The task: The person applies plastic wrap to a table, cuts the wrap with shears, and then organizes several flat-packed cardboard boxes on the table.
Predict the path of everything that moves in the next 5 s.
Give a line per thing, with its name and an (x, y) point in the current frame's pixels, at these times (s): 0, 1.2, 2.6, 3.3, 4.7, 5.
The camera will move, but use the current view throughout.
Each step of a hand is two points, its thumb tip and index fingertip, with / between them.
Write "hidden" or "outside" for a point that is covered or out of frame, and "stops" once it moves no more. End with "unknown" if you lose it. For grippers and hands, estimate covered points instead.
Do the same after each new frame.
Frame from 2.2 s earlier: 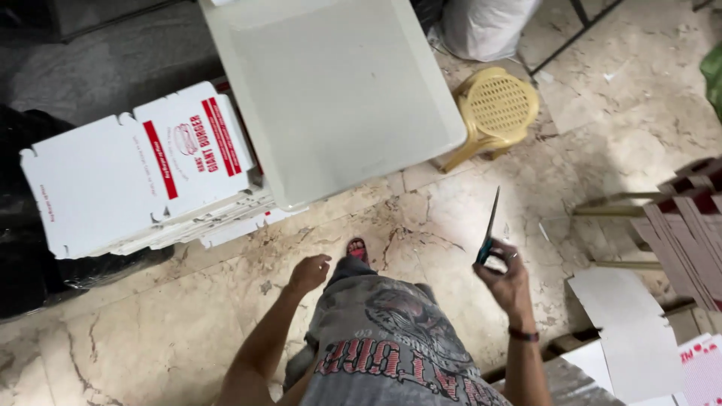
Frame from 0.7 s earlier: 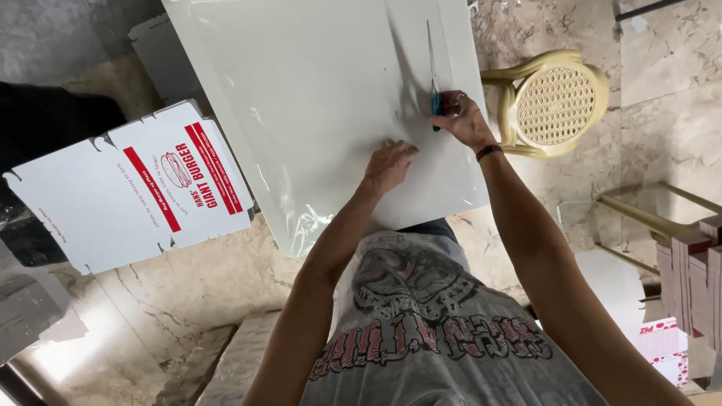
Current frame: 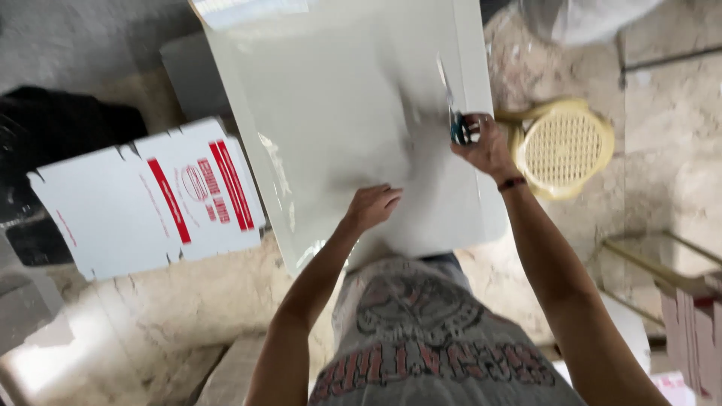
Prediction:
teal-handled scissors: (453, 111) (393, 3) outside outside outside outside
roll of plastic wrap: (254, 9) outside outside outside outside hidden
left hand: (397, 198)/(402, 195) outside outside outside outside unknown
right hand: (447, 139)/(466, 119) (425, 16)/outside (428, 3)/outside outside outside outside

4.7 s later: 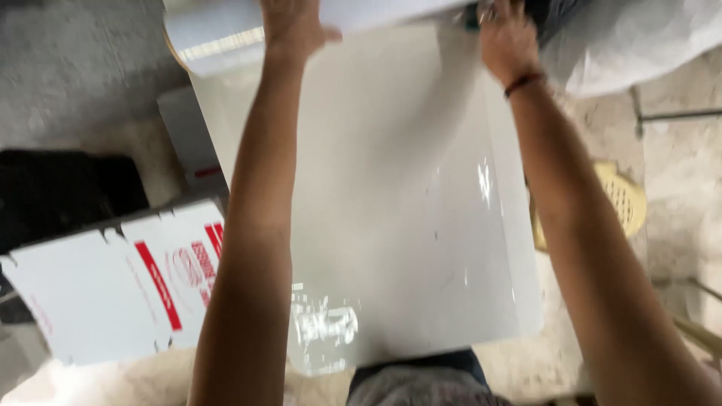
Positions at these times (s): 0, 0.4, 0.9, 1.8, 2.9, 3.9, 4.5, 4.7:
teal-handled scissors: (463, 17) (479, 22) hidden hidden hidden hidden hidden hidden
clear plastic wrap sheet: (372, 197) (372, 197) (380, 228) (403, 263) (385, 249) (391, 274) stops
right hand: (496, 33)/(484, 19) (503, 67)/(512, 38) (491, 363)/(500, 343) (519, 353)/(518, 344) (530, 367)/(536, 349) (526, 398)/(526, 398) (488, 338)/(481, 320) (636, 318)/(654, 308)

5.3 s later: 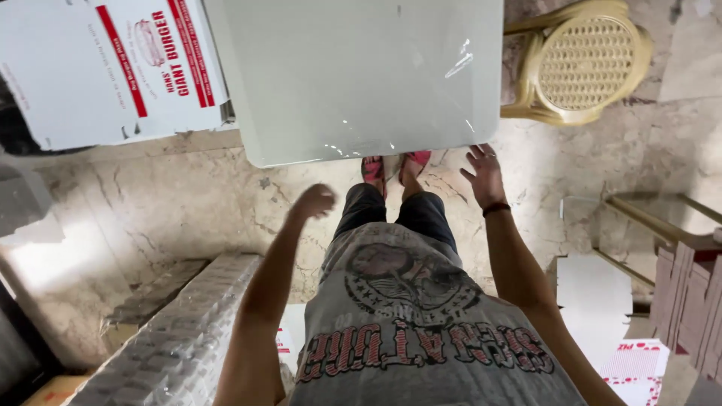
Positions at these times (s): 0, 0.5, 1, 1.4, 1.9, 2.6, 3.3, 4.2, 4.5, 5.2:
clear plastic wrap sheet: (361, 77) (367, 81) (370, 72) (360, 103) (360, 103) (360, 103) (361, 96) (359, 123) (357, 108) (328, 8)
left hand: (341, 198)/(331, 194) (285, 171)/(275, 159) (294, 176)/(293, 169) (299, 207)/(291, 190) (326, 264)/(321, 246) (348, 282)/(346, 269) (359, 191)/(360, 184) (434, 145)/(428, 111) (437, 144)/(431, 112) (437, 143)/(428, 100)
right hand: (481, 154)/(483, 141) (458, 151)/(461, 145) (474, 157)/(475, 158) (470, 216)/(479, 209) (463, 296)/(474, 287) (458, 308)/(464, 299) (448, 137)/(453, 135) (458, 171)/(468, 151) (451, 156)/(470, 134) (464, 306)/(477, 301)

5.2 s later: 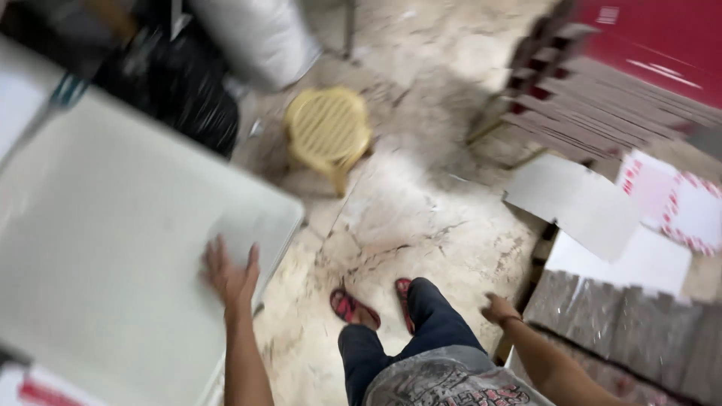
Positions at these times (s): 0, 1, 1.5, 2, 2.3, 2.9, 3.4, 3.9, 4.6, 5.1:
flat maroon shoe box blank with white back: (666, 39) (666, 39) (647, 40) (640, 33) (642, 33) (652, 28) outside outside (389, 196) (143, 254)
left hand: (257, 245)/(221, 233) (527, 83)/(500, 77) outside outside outside (598, 3)/outside outside outside (400, 224)/(361, 164) outside
right hand: (475, 306)/(480, 291) (685, 165)/(673, 179) outside outside outside outside outside (685, 39)/(657, 37) (463, 147)/(450, 141) (289, 164)/(290, 165)

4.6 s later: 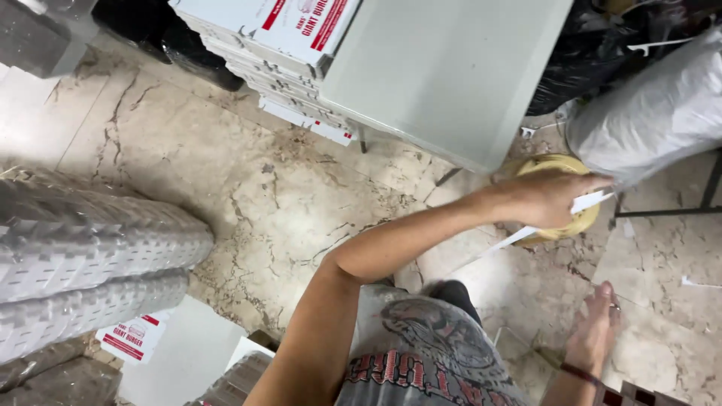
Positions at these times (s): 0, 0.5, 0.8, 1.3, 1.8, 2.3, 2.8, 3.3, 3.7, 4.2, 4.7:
flat maroon shoe box blank with white back: (547, 223) (486, 25) (419, 62) (443, 37) (449, 32) (447, 31) (474, 2) outside (454, 18) (459, 25) (452, 18)
left hand: (561, 214)/(617, 178) outside (339, 22)/(336, 16) (369, 24)/(369, 22) (371, 3)/(376, 4) (365, 19)/(374, 9) outside outside outside outside outside
right hand: (610, 286)/(602, 281) (558, 142)/(554, 143) (495, 120)/(498, 123) (505, 86)/(506, 89) (514, 81)/(519, 88) (515, 83)/(519, 85) (524, 90)/(528, 92) (401, 90)/(402, 92) (405, 84)/(406, 91) (405, 90)/(405, 96) (395, 86)/(394, 95)

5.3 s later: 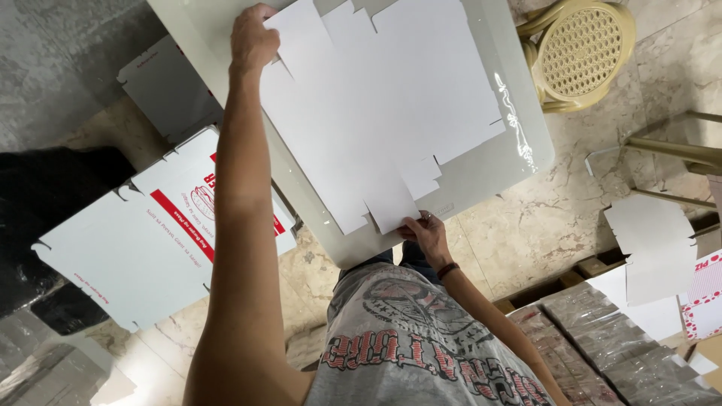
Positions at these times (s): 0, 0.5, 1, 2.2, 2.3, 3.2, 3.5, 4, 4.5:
flat maroon shoe box blank with white back: (381, 107) (497, 109) outside outside outside outside outside outside outside
left hand: (268, 33)/(274, 17) (292, 78)/(289, 52) (635, 212)/(612, 208) outside outside outside outside unknown
right hand: (405, 221)/(407, 220) (525, 246)/(524, 240) outside outside outside outside outside unknown

